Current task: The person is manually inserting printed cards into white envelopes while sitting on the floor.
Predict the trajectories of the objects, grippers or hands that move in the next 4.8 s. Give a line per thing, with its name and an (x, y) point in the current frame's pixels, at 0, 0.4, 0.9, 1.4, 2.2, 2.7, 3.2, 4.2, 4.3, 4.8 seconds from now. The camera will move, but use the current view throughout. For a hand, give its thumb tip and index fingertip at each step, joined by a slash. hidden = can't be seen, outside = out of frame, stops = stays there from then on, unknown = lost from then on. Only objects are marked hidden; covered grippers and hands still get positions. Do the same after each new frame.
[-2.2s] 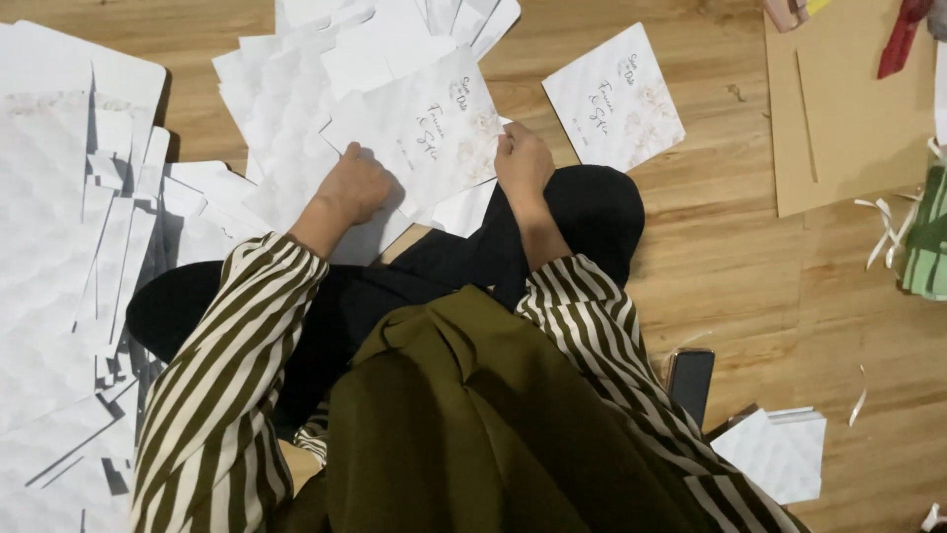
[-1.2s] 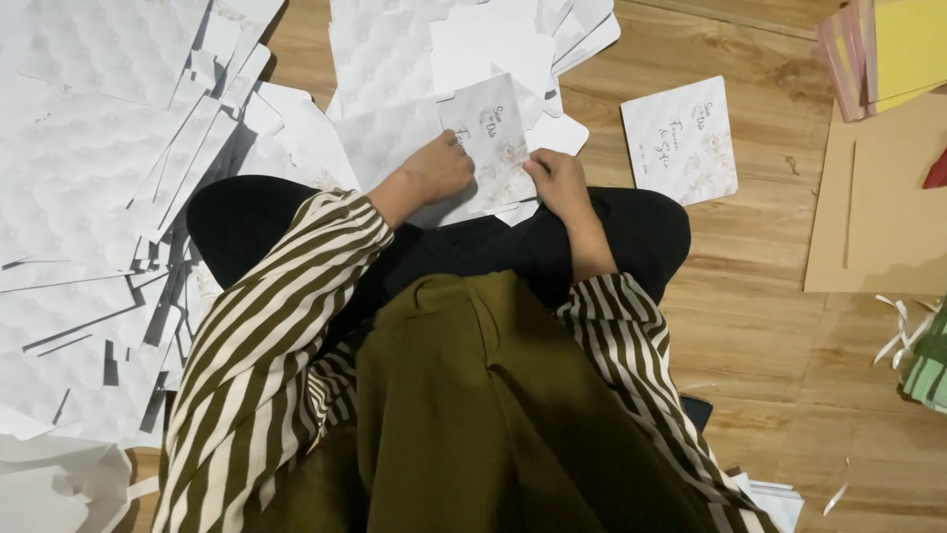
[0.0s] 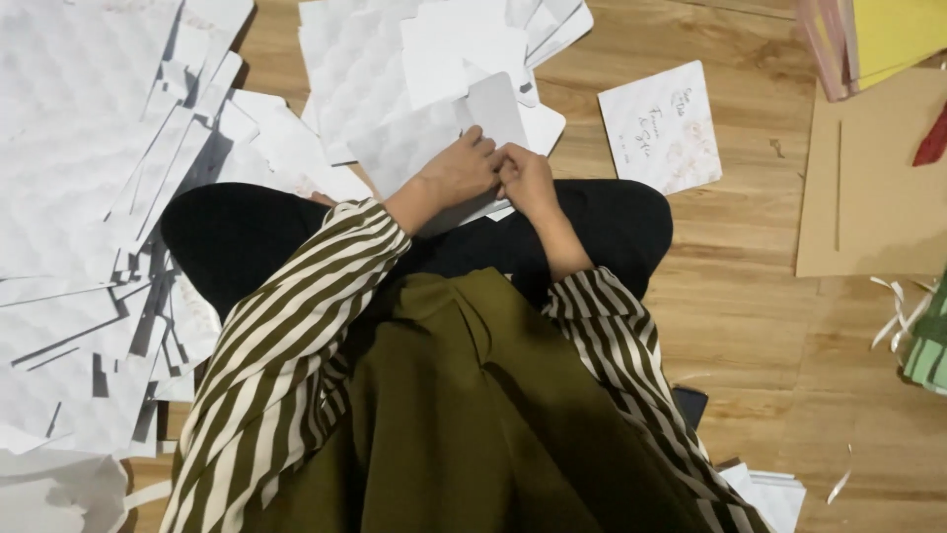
white embossed envelope: (429, 148) (427, 155) (447, 124) (473, 139) (393, 90) (95, 182) (111, 179) stops
left hand: (485, 170)/(489, 172) (483, 169)/(496, 160) (401, 85)/(403, 80) (400, 128)/(411, 136) (314, 106)/(298, 97) (89, 235)/(7, 303) (275, 107)/(157, 98) (422, 190)/(423, 164) (421, 189)/(422, 164) (399, 148)/(376, 108)
right hand: (504, 172)/(490, 169) (497, 173)/(492, 175) (527, 133)/(537, 120) (546, 137)/(533, 156) (531, 150)/(532, 137) (486, 179)/(491, 165) (490, 184)/(493, 179) (672, 177)/(730, 157) (676, 176)/(728, 157) (676, 175)/(738, 157)

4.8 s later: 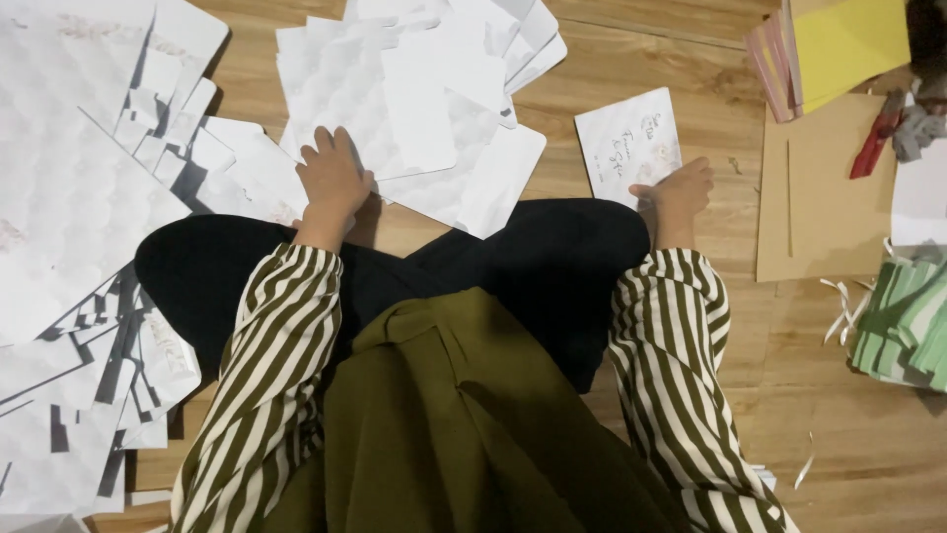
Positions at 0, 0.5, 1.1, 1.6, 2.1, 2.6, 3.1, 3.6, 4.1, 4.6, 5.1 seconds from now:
printed floral card: (629, 145) (683, 36) (412, 127) (421, 134) (435, 167) (457, 168) (470, 155) hidden hidden hidden hidden
white embossed envelope: (367, 107) (355, 89) (288, 130) (299, 150) (345, 153) (364, 166) (417, 171) (444, 180) (178, 108) (98, 149) (65, 158)
left hand: (365, 174)/(339, 135) (357, 173)/(380, 132) (339, 148)/(348, 140) (350, 175)/(355, 178) (389, 181)/(391, 186) (421, 187)/(417, 190) (472, 200)/(464, 202) (417, 159)/(387, 108) (48, 89)/(48, 102) (116, 177)/(86, 163) (182, 183)/(166, 177)
right hand: (636, 190)/(692, 171) (703, 100)/(715, 93) (474, 165)/(468, 181) (471, 165)/(473, 176) (475, 181)/(478, 194) (486, 176)/(490, 176) (486, 187)/(479, 183) (486, 185)/(484, 182) (592, 146)/(615, 120) (633, 183)/(689, 166) (631, 178)/(685, 160)

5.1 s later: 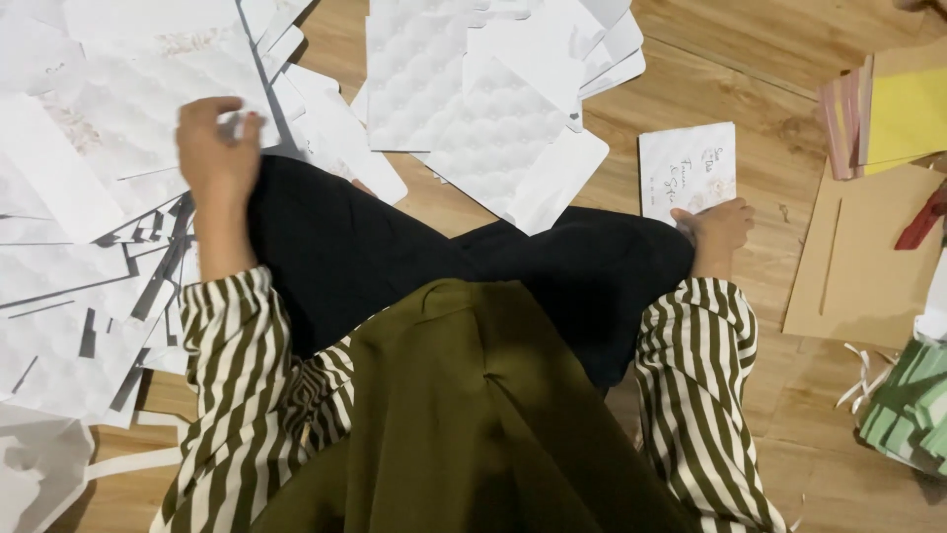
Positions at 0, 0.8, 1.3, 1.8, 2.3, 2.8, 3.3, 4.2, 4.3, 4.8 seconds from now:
printed floral card: (688, 175) (701, 180) (542, 138) (500, 145) (494, 148) (504, 153) (630, 112) (712, 179) stops
printed floral card: hidden hidden hidden hidden hidden hidden (514, 153) (545, 121) (561, 110) (570, 109)
white embossed envelope: (515, 148) (510, 124) hidden hidden hidden hidden hidden hidden hidden hidden
white embossed envelope: (414, 81) (414, 81) (414, 81) (414, 81) (414, 81) (414, 81) (414, 81) (414, 81) (414, 81) (418, 52)
left hand: (255, 119)/(242, 109) (454, 121)/(445, 110) (459, 133)/(471, 137) (467, 152)/(463, 154) (466, 155)/(475, 161) (460, 151)/(471, 155) (478, 175)/(472, 155) (448, 138)/(465, 99) (405, 129)/(446, 87) (379, 117)/(437, 79)
right hand: (677, 214)/(736, 208) (696, 225)/(748, 208) (591, 175)/(603, 161) (543, 175)/(562, 148) (536, 174)/(557, 154) (550, 173)/(558, 163) (642, 175)/(661, 167) (579, 164)/(581, 150) stops

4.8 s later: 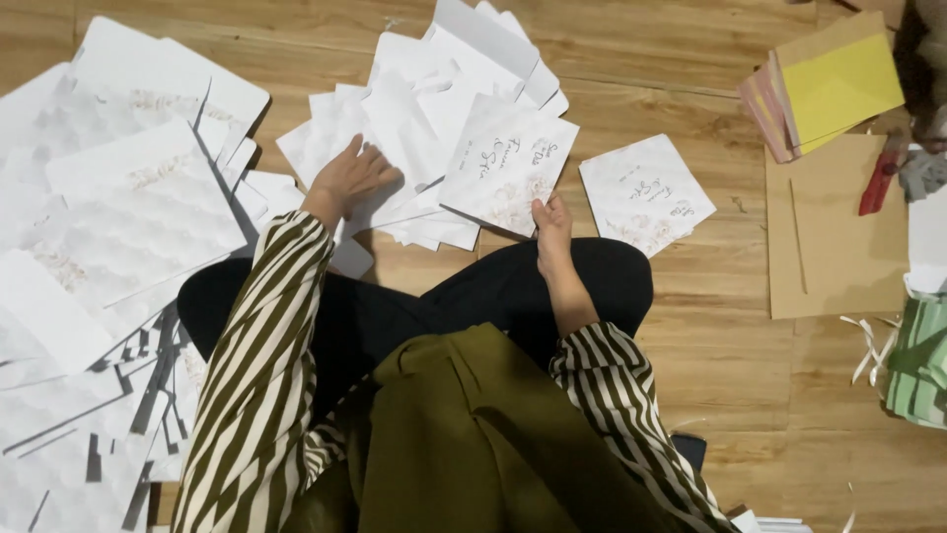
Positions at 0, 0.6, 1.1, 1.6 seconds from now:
printed floral card: (507, 163) outside outside outside
white embossed envelope: (348, 155) (324, 185) stops
left hand: (344, 213)/(387, 168) (358, 219)/(387, 165) (364, 185)/(378, 174) (363, 167)/(387, 153)
right hand: (535, 203)/(534, 192) outside outside outside

